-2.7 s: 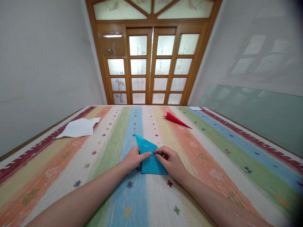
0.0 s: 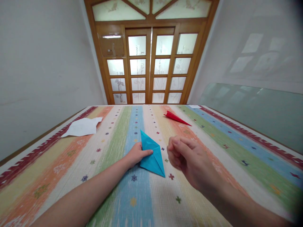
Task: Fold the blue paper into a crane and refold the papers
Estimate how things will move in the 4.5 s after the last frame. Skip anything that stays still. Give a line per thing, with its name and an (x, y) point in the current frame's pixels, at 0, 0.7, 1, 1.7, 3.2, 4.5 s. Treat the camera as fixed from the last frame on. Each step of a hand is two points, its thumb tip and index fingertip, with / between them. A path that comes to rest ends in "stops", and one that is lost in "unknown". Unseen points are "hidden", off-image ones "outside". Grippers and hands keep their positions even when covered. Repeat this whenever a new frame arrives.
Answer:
blue origami paper: (152, 155) (155, 151) (156, 148) (156, 150) (157, 154) (156, 151)
left hand: (154, 152)/(155, 148) (145, 139)/(152, 145) (150, 148)/(153, 144) (154, 147)/(153, 153) (153, 147)/(151, 138) (154, 152)/(154, 150)
right hand: (175, 140)/(171, 154) (160, 147)/(160, 150) (161, 146)/(161, 147) (157, 150)/(155, 149) (156, 152)/(155, 152) (160, 148)/(156, 149)

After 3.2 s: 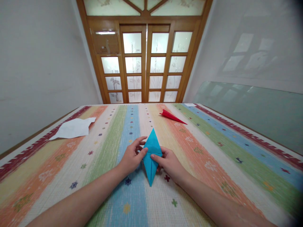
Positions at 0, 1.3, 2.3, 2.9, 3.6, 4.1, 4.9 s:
blue origami paper: (152, 155) (151, 152) (150, 153) (151, 148) stops
left hand: (148, 149)/(146, 138) (150, 153)/(149, 151) (149, 150)/(148, 154) (144, 144)/(143, 149) (146, 149)/(144, 147) (147, 148)/(146, 143) (148, 150)/(147, 140)
right hand: (151, 154)/(150, 153) (155, 150)/(151, 150) (153, 150)/(150, 157) (160, 145)/(156, 153) (158, 146)/(157, 148) (157, 147)/(156, 151) (157, 149)/(157, 139)

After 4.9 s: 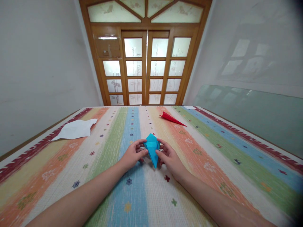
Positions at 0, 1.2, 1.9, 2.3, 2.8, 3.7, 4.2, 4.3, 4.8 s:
blue origami paper: (152, 148) (152, 150) (149, 152) (154, 155) (154, 155) (149, 155) stops
left hand: (149, 151)/(147, 141) (142, 148)/(145, 139) (142, 146)/(145, 142) (139, 144)/(149, 146) (148, 150)/(149, 145) (145, 148)/(149, 145) (146, 143)/(150, 142) stops
right hand: (157, 150)/(157, 140) (161, 152)/(159, 144) (158, 149)/(158, 149) (159, 148)/(157, 149) (157, 149)/(155, 148) (154, 155)/(149, 144) stops

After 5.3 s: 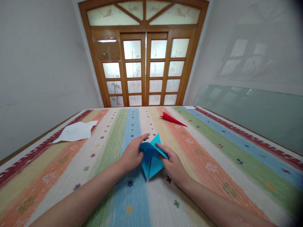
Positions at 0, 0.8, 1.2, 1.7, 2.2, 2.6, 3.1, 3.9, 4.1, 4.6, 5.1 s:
blue origami paper: (152, 156) (149, 151) (147, 149) (154, 147) (152, 155) (151, 153) (147, 154) (150, 169) (149, 164) (150, 161) (149, 152)
left hand: (140, 153)/(149, 135) (142, 149)/(145, 141) (140, 145)/(145, 140) (141, 139)/(144, 134) (148, 145)/(149, 140) (146, 145)/(149, 146) (147, 148)/(143, 138) (152, 153)/(150, 159) (148, 146)/(147, 154) (144, 142)/(142, 151) (135, 136)/(134, 145)
right hand: (160, 155)/(154, 143) (155, 161)/(152, 144) (149, 166)/(150, 145) (164, 147)/(161, 153) (158, 151)/(151, 151) (164, 147)/(151, 149) (155, 153)/(151, 147) (152, 159)/(150, 148) (152, 159)/(150, 151) (149, 167)/(150, 157) (155, 155)/(154, 146)

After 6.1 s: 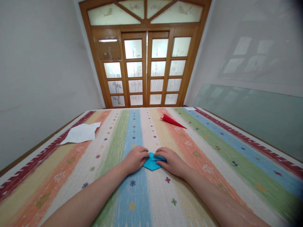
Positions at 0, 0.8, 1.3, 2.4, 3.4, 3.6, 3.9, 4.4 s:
left hand: (147, 158)/(151, 158) (147, 160)/(151, 158) (151, 163)/(151, 158) (149, 161)/(151, 159) (149, 162)/(152, 160) (150, 164)/(154, 164) (152, 173)/(154, 166) (153, 169)/(154, 165)
right hand: (157, 162)/(154, 157) (156, 169)/(155, 164) (156, 162)/(155, 161) (156, 161)/(153, 152) (157, 162)/(152, 161) (157, 162)/(152, 161) (159, 163)/(153, 161) (160, 168)/(152, 160)

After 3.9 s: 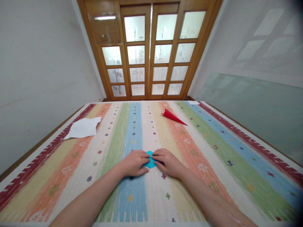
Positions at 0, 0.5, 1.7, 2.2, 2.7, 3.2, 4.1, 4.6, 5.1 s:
blue origami paper: (150, 160) (151, 159) (151, 160) (151, 160) (151, 157) (149, 153) (148, 157) (150, 155) (151, 154)
left hand: (149, 171)/(151, 164) (150, 169)/(152, 164) (150, 170)/(151, 165) (148, 164)/(151, 161) (148, 162)/(151, 158) (144, 157)/(147, 148) (141, 148)/(142, 151) (139, 147)/(140, 149) (142, 151)/(143, 147)
right hand: (156, 162)/(151, 160) (157, 167)/(150, 160) (156, 167)/(151, 162) (156, 167)/(151, 161) (157, 160)/(152, 152) (158, 156)/(156, 148) (158, 159)/(156, 153) (160, 155)/(159, 152) (161, 154)/(160, 153)

